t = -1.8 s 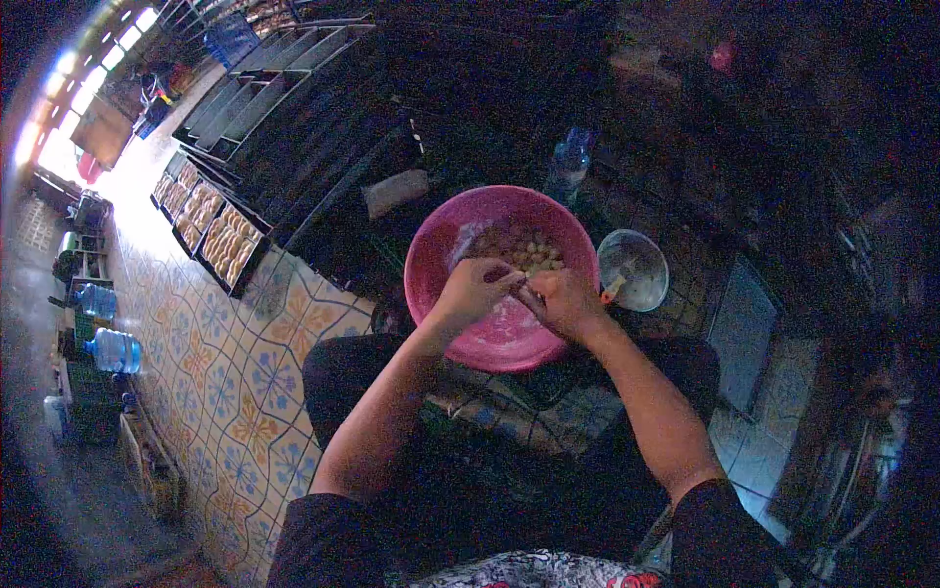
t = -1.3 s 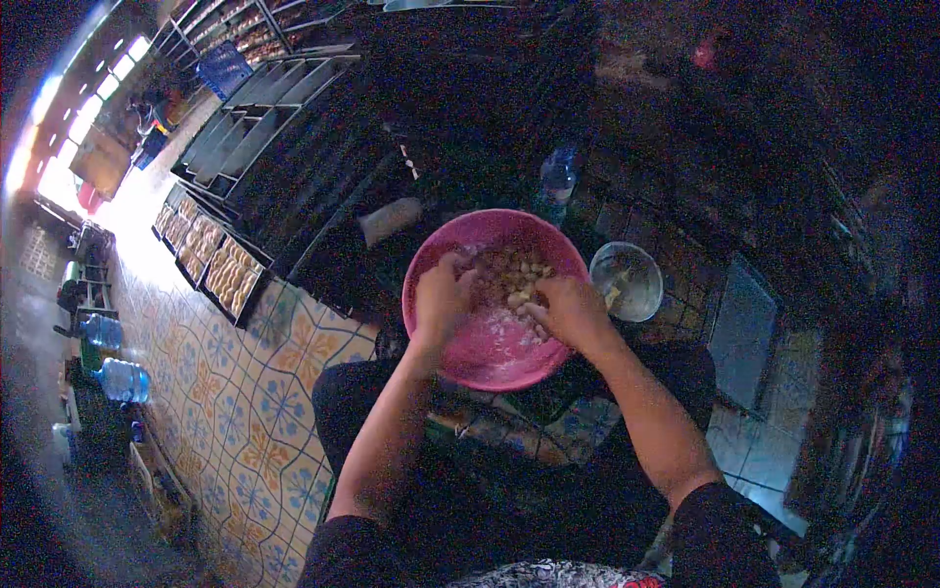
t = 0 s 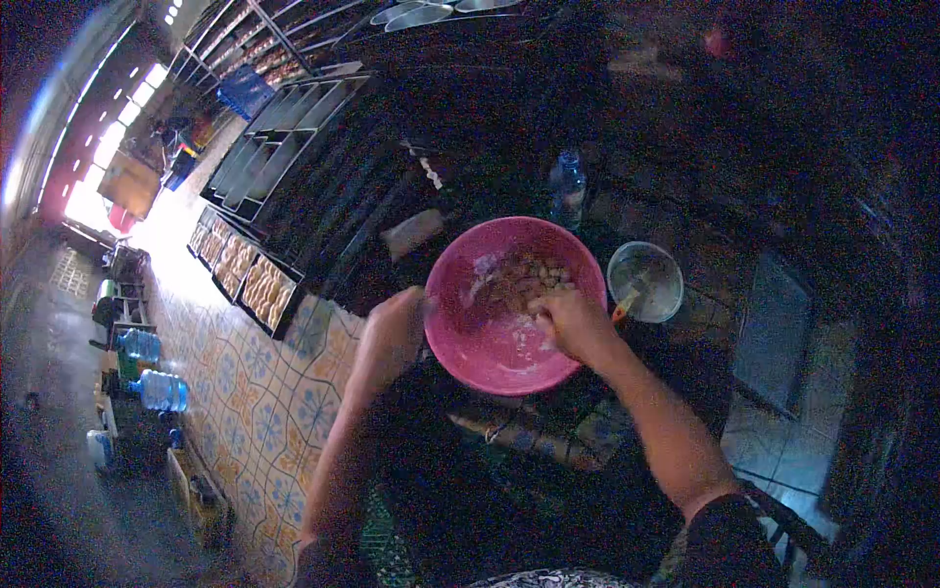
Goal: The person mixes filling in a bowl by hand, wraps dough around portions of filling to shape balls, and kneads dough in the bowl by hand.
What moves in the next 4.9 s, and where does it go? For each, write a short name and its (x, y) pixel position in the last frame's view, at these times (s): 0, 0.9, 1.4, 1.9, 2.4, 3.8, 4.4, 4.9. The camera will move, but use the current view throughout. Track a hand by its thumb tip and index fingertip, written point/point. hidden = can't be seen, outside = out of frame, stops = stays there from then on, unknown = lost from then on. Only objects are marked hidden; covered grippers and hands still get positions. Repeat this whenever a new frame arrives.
left hand: (426, 306)/(426, 305) (499, 277)/(499, 270) (501, 277)/(503, 273) (488, 267)/(490, 270) (485, 273)/(487, 268) (503, 291)/(515, 285) (507, 280)/(514, 279) (505, 285)/(507, 281)
right hand: (539, 315)/(543, 305) (528, 296)/(526, 262) (529, 296)/(531, 266) (546, 284)/(544, 270) (560, 289)/(555, 282) (559, 278)/(555, 276) (541, 297)/(544, 293) (543, 288)/(547, 288)

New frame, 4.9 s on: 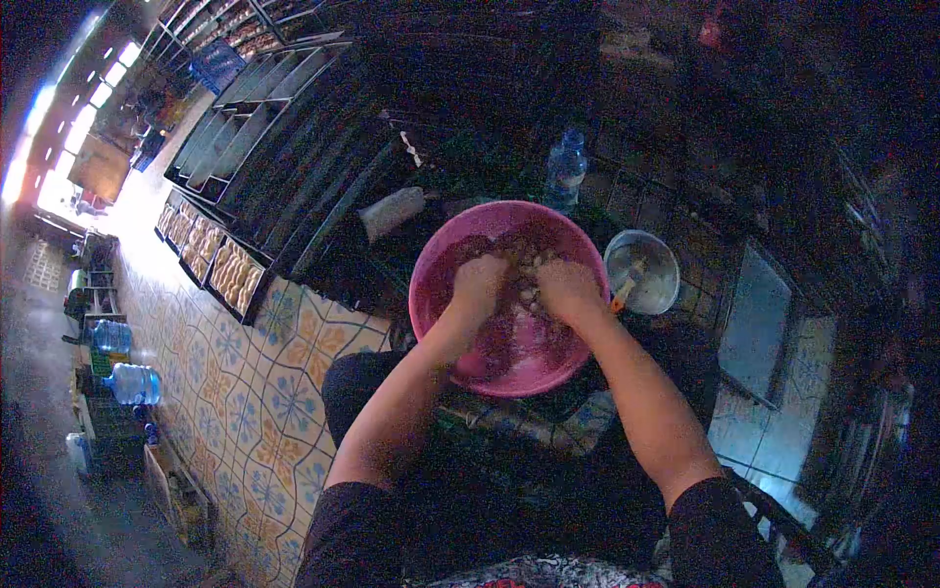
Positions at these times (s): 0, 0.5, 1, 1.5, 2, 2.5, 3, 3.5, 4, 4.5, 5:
small piece of pale dough: hidden hidden hidden (502, 267) (511, 257) (522, 242) (514, 242) (507, 246) (518, 256) (518, 279) (502, 276)
left hand: (500, 273)/(501, 268) (509, 277)/(508, 278) (487, 277)/(483, 268) (501, 265)/(497, 259) (506, 249)/(509, 246) (520, 256)/(520, 246) (506, 239)/(506, 232) (510, 239)/(506, 222) (510, 268)/(505, 254) (514, 285)/(512, 268) (496, 280)/(500, 271)
right hand: (544, 279)/(547, 279) (534, 289)/(547, 276) (528, 282)/(527, 269) (514, 293)/(511, 279) (520, 257)/(519, 252) (529, 241)/(521, 226) (527, 251)/(520, 231) (512, 265)/(509, 235) (517, 260)/(508, 245) (513, 293)/(515, 271) (510, 283)/(507, 264)

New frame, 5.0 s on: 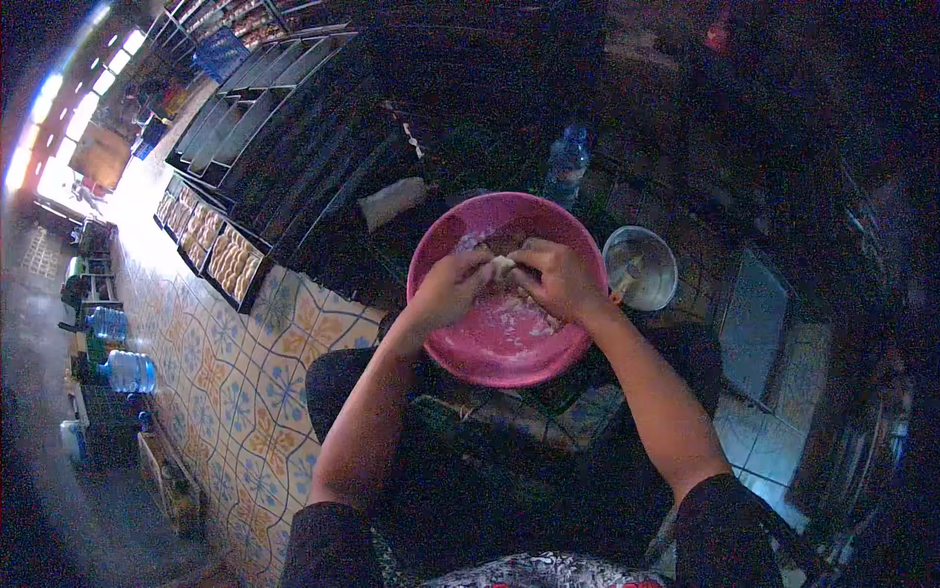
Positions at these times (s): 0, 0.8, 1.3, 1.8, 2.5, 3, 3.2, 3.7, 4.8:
small piece of pale dough: (502, 265) (486, 249) (496, 252) (504, 248) (504, 254) (504, 248) (493, 252) (499, 249) (503, 247)
left hand: (497, 269)/(501, 260) (497, 244)/(485, 244) (483, 251)/(490, 247) (501, 250)/(500, 241) (492, 259)/(493, 246) (486, 250)/(482, 237) (487, 251)/(488, 245) (481, 238)/(502, 238) (484, 238)/(500, 240)
right hand: (510, 272)/(507, 253) (507, 256)/(510, 240) (510, 243)/(504, 240) (512, 249)/(512, 245) (515, 242)/(505, 236) (516, 243)/(511, 230) (506, 253)/(513, 244) (511, 247)/(502, 240) (525, 243)/(509, 240)

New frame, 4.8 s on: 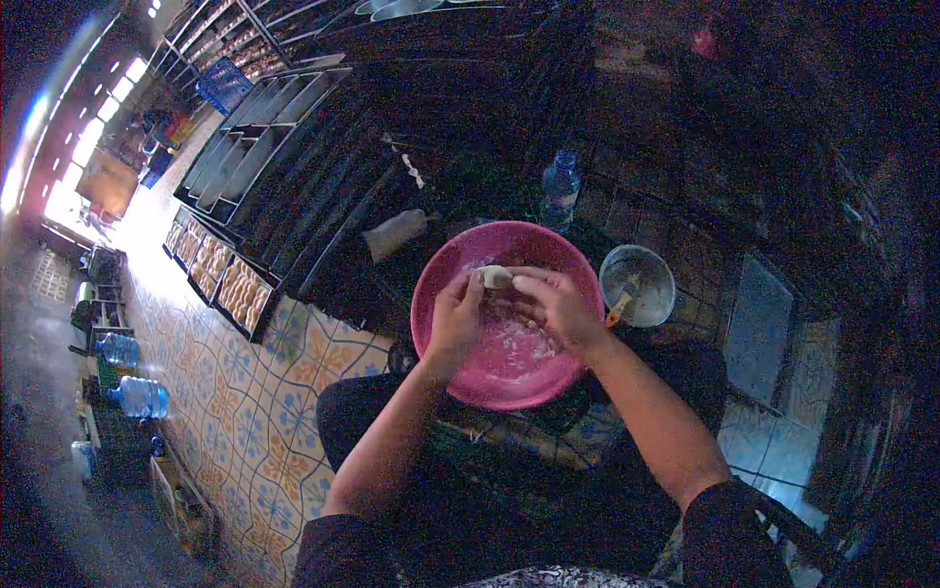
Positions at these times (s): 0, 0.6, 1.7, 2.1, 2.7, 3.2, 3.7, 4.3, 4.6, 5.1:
small piece of pale dough: (496, 276) (513, 283) (507, 289) (513, 291) (495, 279) (510, 288) (506, 283) (510, 280) (508, 278) (503, 291)
left hand: (478, 269)/(495, 270) (507, 294)/(506, 275) (487, 279)/(495, 279) (510, 294)/(509, 281) (494, 279)/(503, 274) (489, 275)/(496, 269) (503, 288)/(505, 276) (496, 277)/(499, 269) (494, 278)/(509, 282) (490, 275)/(505, 280)
right hand: (517, 272)/(502, 270) (521, 279)/(516, 277) (512, 292)/(505, 282) (517, 298)/(523, 278) (507, 292)/(515, 275) (515, 286)/(504, 286) (518, 285)/(518, 276) (526, 273)/(527, 271) (525, 278)/(524, 270) (511, 305)/(510, 277)

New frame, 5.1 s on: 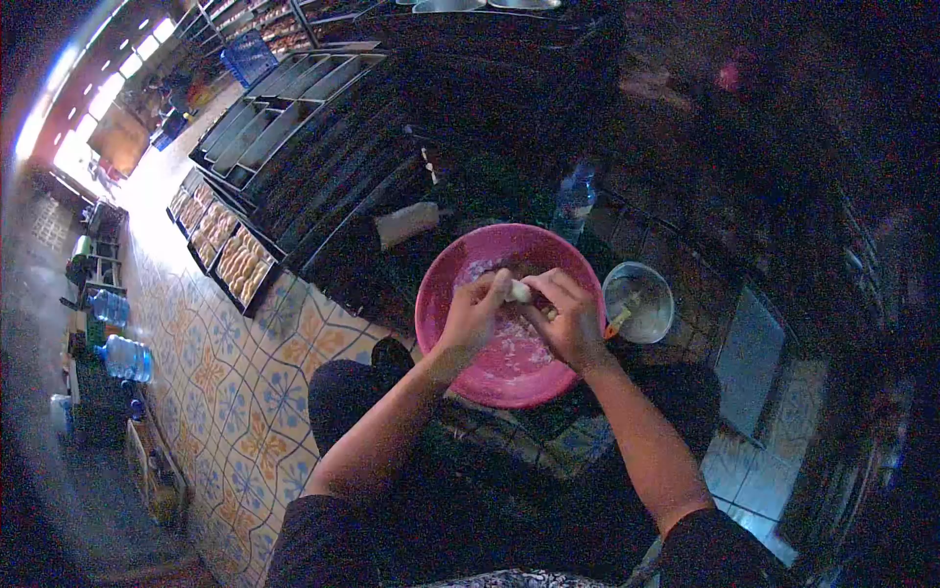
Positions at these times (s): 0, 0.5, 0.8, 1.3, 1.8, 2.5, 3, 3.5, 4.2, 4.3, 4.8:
small piece of pale dough: (517, 291) (530, 280) (523, 284) (518, 293) (528, 289) (537, 288) (518, 291) (521, 287) (522, 289) (525, 295) (516, 286)
left hand: (506, 273)/(519, 281) (515, 276)/(516, 266) (512, 272)/(522, 269) (510, 278)/(529, 283) (516, 282)/(524, 283) (517, 278)/(523, 272) (511, 280)/(519, 281) (507, 278)/(519, 281) (514, 280)/(517, 279) (516, 286)/(519, 289) (501, 278)/(500, 269)
right hand: (523, 305)/(526, 278) (537, 284)/(523, 281) (542, 286)/(540, 268) (521, 301)/(528, 276) (532, 301)/(535, 280) (536, 294)/(547, 269) (518, 304)/(530, 280) (525, 302)/(529, 279) (520, 307)/(531, 272) (527, 310)/(534, 281) (521, 294)/(538, 252)

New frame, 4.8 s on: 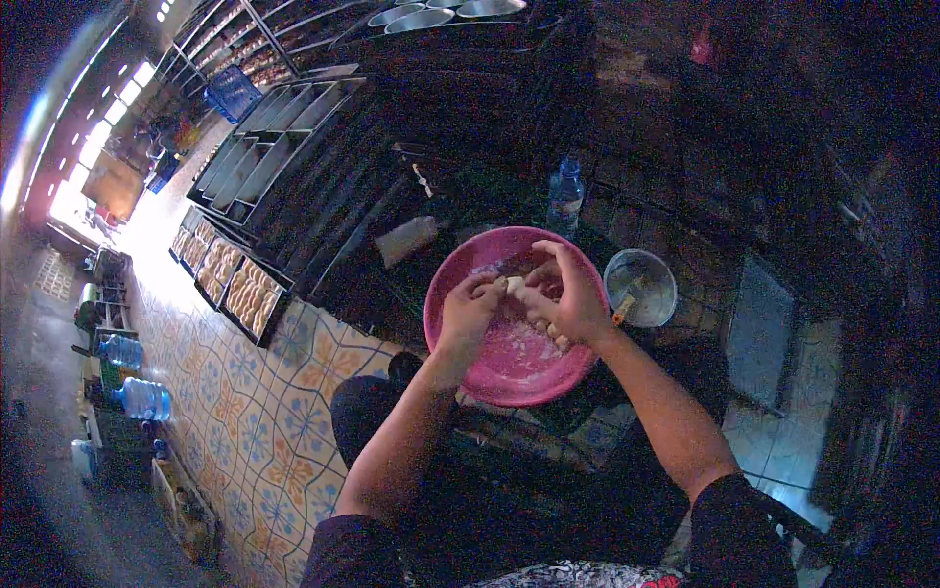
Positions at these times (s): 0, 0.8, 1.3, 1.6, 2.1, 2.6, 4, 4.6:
small piece of pale dough: (514, 285) (519, 295) (517, 294) (524, 308) (521, 288) (515, 268) (539, 278) (526, 294)
left hand: (500, 280)/(499, 271) (501, 284)/(510, 288) (514, 290)/(517, 289) (514, 300)/(511, 292) (523, 284)/(523, 282) (495, 261)/(514, 264) (514, 273)/(509, 258) (514, 296)/(514, 291)
right hand: (518, 292)/(530, 250) (519, 306)/(530, 290) (518, 313)/(516, 268) (527, 315)/(516, 292) (525, 288)/(529, 274) (534, 261)/(521, 258) (543, 269)/(543, 268) (528, 307)/(526, 285)

